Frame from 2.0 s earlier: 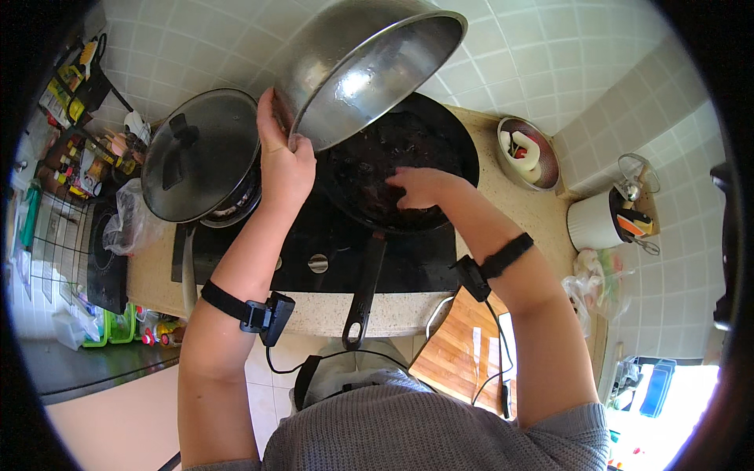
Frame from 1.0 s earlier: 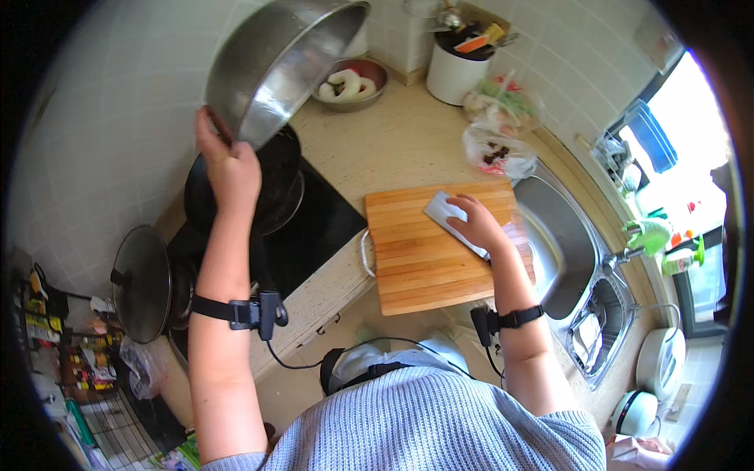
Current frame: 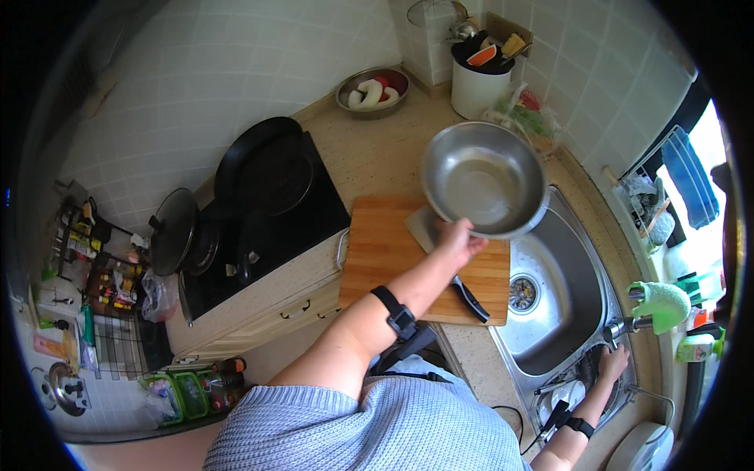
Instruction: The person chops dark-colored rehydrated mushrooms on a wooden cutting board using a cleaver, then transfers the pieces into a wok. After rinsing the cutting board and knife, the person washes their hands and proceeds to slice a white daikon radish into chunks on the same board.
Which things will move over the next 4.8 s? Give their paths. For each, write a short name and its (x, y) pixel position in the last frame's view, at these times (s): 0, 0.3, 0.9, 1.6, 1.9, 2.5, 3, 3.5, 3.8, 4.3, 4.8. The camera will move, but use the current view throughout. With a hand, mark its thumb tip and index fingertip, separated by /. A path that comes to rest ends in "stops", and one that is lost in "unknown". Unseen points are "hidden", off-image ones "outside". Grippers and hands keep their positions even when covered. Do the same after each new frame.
stainless steel bowl: (485, 180) (416, 144) (405, 137) stops
wooden cutting board: (424, 259) (424, 259) (424, 259) (415, 259) (420, 257) (456, 265) (527, 284) (531, 283) (529, 285) (523, 249) (522, 246)
cleaver with black handle: (434, 244) (434, 244) (434, 244) (439, 248) (431, 274) (557, 298) (607, 316) (574, 310) (573, 306) (565, 305) (597, 310)
left hand: (469, 223)/(467, 219) (406, 181)/(413, 180) (397, 173)/(397, 186) (341, 271)/(333, 265) (348, 269)/(348, 273) (404, 285)/(409, 258) (506, 286)/(511, 279) (521, 274)/(525, 265) (521, 283)/(524, 271) (503, 259)/(516, 242) (471, 280)/(475, 252)
right hand: (608, 349)/(620, 346) (605, 354)/(618, 352) (602, 353)/(615, 354) (466, 295)/(470, 284) (432, 321)/(455, 304) (561, 336)/(562, 334) (596, 341)/(604, 339) (573, 331)/(566, 334) (574, 328)/(565, 329) (570, 339)/(572, 335) (589, 342)/(590, 347)

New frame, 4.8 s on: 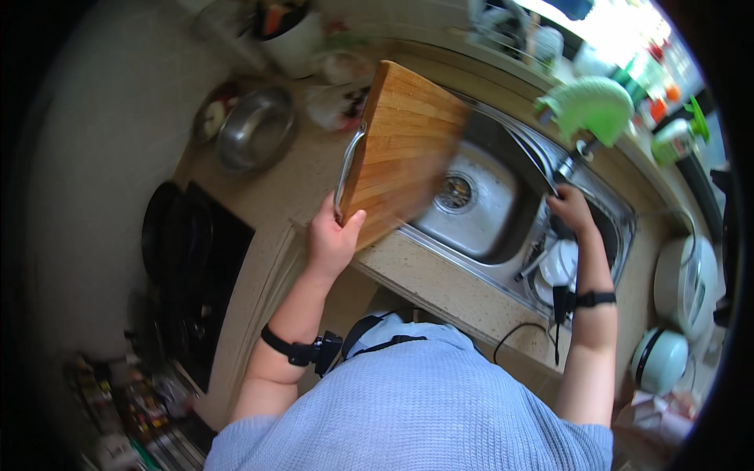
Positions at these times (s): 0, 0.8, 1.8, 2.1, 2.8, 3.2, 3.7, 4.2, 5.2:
stainless steel bowl: (256, 128) (256, 128) (256, 128) (256, 128) (265, 131) (290, 105) (300, 111) (287, 111) (219, 115)
wooden cutting board: (401, 151) (354, 214) (342, 211) stops
cleaver with black handle: (533, 162) (366, 200) (350, 203) stops
steel colander of vegetables: (216, 113) (216, 113) (216, 113) (216, 113) (216, 113) (216, 113) (223, 114) (200, 120) (278, 134)
left hand: (359, 213)/(346, 187) (299, 266)/(294, 261) (320, 254)/(319, 248) (336, 240)/(331, 252) (260, 175)/(250, 164) (286, 142)/(282, 140) (226, 134)/(237, 141) (213, 141)/(218, 138) (275, 180)/(283, 187)
right hand: (547, 199)/(554, 202) (406, 227)/(402, 211) (401, 246)/(400, 202) (461, 218)/(463, 213) (463, 218)/(465, 212) (438, 216)/(441, 207) (343, 191)/(346, 167) (301, 144)/(301, 129) (402, 162)/(399, 153)

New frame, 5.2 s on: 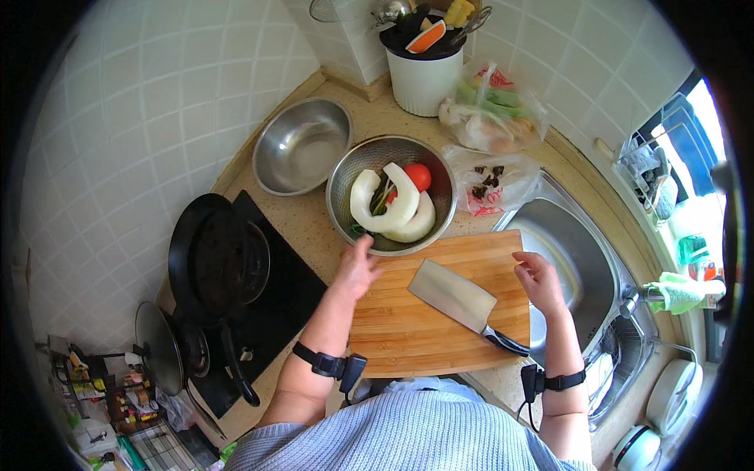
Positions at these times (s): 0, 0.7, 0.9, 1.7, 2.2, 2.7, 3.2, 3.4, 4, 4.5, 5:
left hand: (367, 238)/(366, 239) (502, 231)/(513, 232) (573, 264)/(574, 282) (589, 276)/(588, 277) (560, 298)/(556, 286) (581, 344)/(579, 329) (576, 340)/(576, 326) (573, 339)/(574, 325) (584, 280)/(582, 280) (571, 269)/(575, 283) (570, 263)/(576, 275)
right hand: (517, 269)/(514, 256) (619, 317)/(631, 317) (608, 311)/(627, 309) (598, 277)/(584, 269) (620, 319)/(618, 317) unknown

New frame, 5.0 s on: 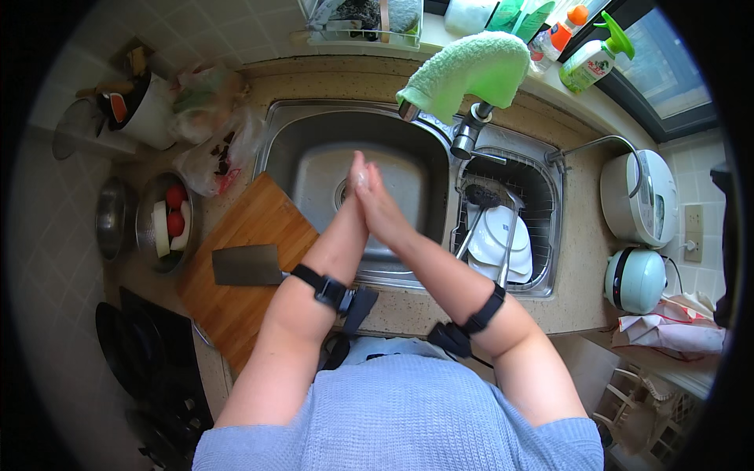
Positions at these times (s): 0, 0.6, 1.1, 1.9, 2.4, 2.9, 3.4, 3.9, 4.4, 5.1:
chrome faucet lever: (487, 157) (487, 157) (487, 157) (487, 157) (487, 157) (487, 157) (467, 158) (476, 164) stops
left hand: (356, 155)/(380, 160) (398, 166)/(405, 168) (395, 149)/(426, 172) (386, 163)/(406, 166) (366, 161)/(379, 160) (406, 163)/(398, 178) (381, 142)/(390, 149) (347, 139)/(376, 138) (368, 140)/(384, 154) (365, 134)/(390, 147)
right hand: (375, 164)/(372, 163) (397, 162)/(393, 167) (393, 152)/(383, 174) (365, 204)/(363, 198) (388, 170)/(389, 162) (394, 157)/(378, 178) (456, 174)/(476, 168) (352, 135)/(347, 144) (400, 141)/(385, 150) (386, 138)/(374, 150)

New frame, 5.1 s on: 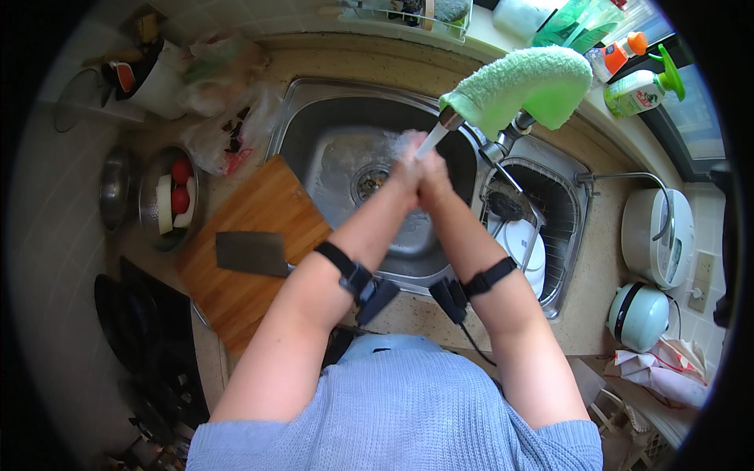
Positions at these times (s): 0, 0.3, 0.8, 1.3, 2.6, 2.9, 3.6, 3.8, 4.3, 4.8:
left hand: (392, 125)/(416, 142) (435, 163)/(425, 159) (394, 174)/(398, 149) (421, 182)/(412, 156) (387, 135)/(415, 147) (402, 138)/(438, 155) (425, 158)/(420, 153) (423, 162)/(422, 159) (405, 151)/(412, 158) (431, 171)/(417, 145)
right hand: (414, 133)/(400, 143) (395, 157)/(401, 145) (379, 173)/(382, 151) (373, 182)/(375, 169) (414, 146)/(400, 156) (410, 146)/(398, 161) (421, 147)/(407, 162) (421, 146)/(402, 159) (396, 159)/(394, 162) (406, 161)/(404, 138)

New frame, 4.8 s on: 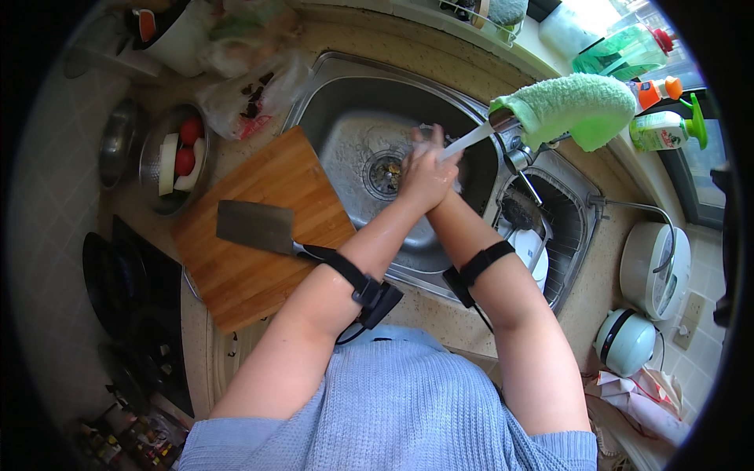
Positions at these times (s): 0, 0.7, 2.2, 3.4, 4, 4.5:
left hand: (452, 167)/(442, 140) (404, 131)/(431, 135) (400, 130)/(398, 129) (420, 175)/(429, 146) (456, 199)/(455, 176) (402, 224)/(392, 186)
right hand: (426, 153)/(427, 130) (424, 143)/(421, 147) (457, 196)/(466, 192) (409, 216)/(392, 209) (460, 238)/(440, 214) (431, 218)/(428, 201)

